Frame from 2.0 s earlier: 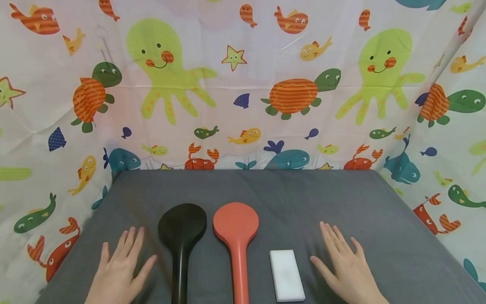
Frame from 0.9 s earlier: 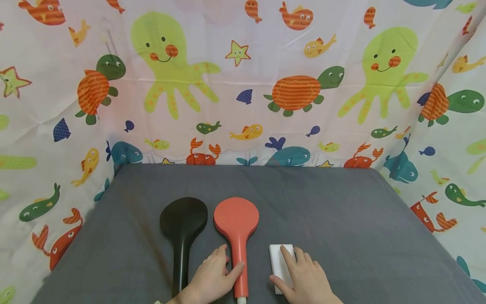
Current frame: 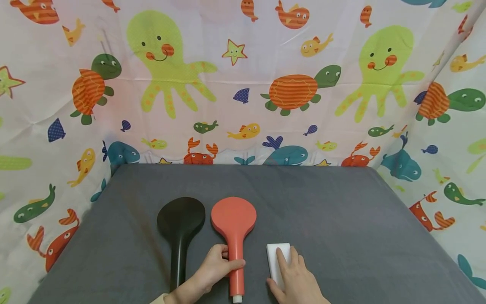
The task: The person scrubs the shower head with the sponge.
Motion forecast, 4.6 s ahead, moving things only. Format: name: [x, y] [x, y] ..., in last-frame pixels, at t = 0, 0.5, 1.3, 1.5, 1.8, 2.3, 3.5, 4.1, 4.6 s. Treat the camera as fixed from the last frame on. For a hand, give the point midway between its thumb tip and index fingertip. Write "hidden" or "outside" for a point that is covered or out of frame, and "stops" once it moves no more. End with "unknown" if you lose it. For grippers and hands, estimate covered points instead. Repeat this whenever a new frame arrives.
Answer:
coral red shower head: [235, 231] [240, 226] [252, 236] [245, 240] [253, 210] [251, 226] [250, 229] [250, 212] [249, 228]
white sponge: [277, 265] [269, 234] [266, 192] [246, 216] [236, 225] [280, 181] [280, 188] [234, 233] [283, 191]
right hand: [273, 264] [269, 241] [264, 208] [250, 232] [241, 240] [277, 191] [279, 201] [243, 245] [280, 203]

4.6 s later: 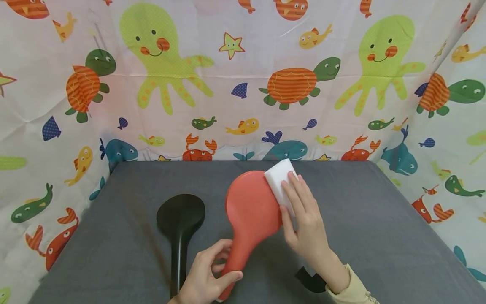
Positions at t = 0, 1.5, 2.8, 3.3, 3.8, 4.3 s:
coral red shower head: [250, 223] [239, 215] [257, 235] [245, 221] stops
white sponge: [284, 184] [261, 217] [286, 187] [288, 196] [277, 193] [276, 191]
left hand: [244, 255] [238, 257] [237, 262] [230, 250] [227, 247] [224, 244]
right hand: [281, 197] [266, 228] [292, 187] [292, 192] [280, 195] [276, 197]

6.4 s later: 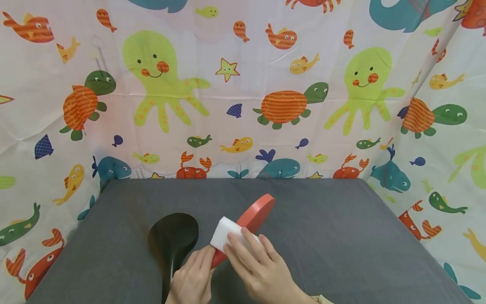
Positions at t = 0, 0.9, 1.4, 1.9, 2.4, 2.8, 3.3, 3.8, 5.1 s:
coral red shower head: [248, 222] [239, 222] [236, 229] [234, 224] [233, 238] [229, 240] [231, 237] [232, 212] [230, 245]
white sponge: [232, 238] [276, 208] [269, 219] [244, 240] [244, 213] [240, 219] [245, 211] [229, 232] [250, 220]
left hand: [216, 253] [230, 252] [230, 260] [228, 270] [234, 273] [229, 274] [231, 268] [232, 264] [229, 274]
right hand: [236, 252] [276, 220] [268, 232] [245, 250] [246, 227] [243, 230] [246, 222] [234, 239] [251, 229]

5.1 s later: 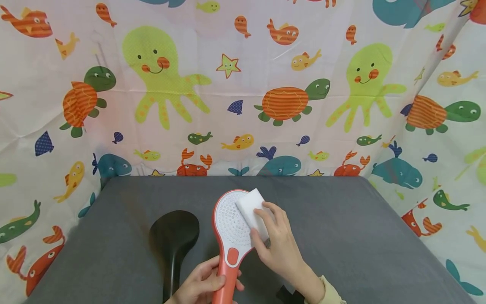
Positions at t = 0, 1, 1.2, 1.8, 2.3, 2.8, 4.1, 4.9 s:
coral red shower head: [235, 237] [231, 246] [238, 248] [228, 222] [214, 219] [202, 211] [203, 212] [193, 222]
white sponge: [254, 213] [239, 231] [246, 210] [231, 251] [229, 261] [227, 288] [223, 267] [227, 271]
left hand: [235, 266] [235, 261] [240, 267] [223, 250] [215, 244] [209, 238] [211, 240] [209, 244]
right hand: [255, 221] [244, 236] [249, 219] [237, 258] [234, 271] outside [227, 278] [230, 281]

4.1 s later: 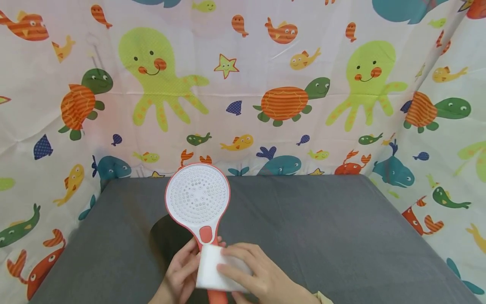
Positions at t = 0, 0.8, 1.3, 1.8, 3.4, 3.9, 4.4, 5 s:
coral red shower head: [201, 214] [192, 224] [202, 231] hidden [204, 223] [201, 222] [207, 220] [214, 218]
white sponge: [222, 269] [226, 273] [234, 249] [234, 280] [224, 246] [216, 286] [224, 253] [226, 247]
left hand: [209, 242] [208, 245] [218, 251] unknown
right hand: [226, 280] [229, 283] [235, 251] [235, 284] [225, 258] [222, 291] [226, 264] [229, 260]

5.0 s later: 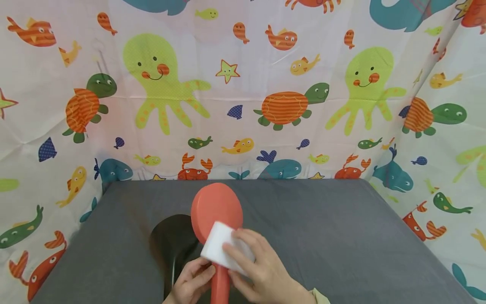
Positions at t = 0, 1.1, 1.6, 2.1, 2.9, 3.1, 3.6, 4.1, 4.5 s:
coral red shower head: [215, 219] [207, 226] [210, 227] [208, 226] [199, 219] [196, 218] [199, 221] stops
white sponge: [226, 247] [223, 257] [215, 289] [220, 280] [214, 275] [217, 286] [217, 266] [226, 252] [225, 262]
left hand: [220, 259] [212, 247] [213, 247] [211, 246] [206, 239] [204, 234] [205, 239] stops
right hand: [229, 261] [225, 269] [221, 300] [226, 288] [219, 281] [225, 289] [220, 272] [229, 247] [227, 252]

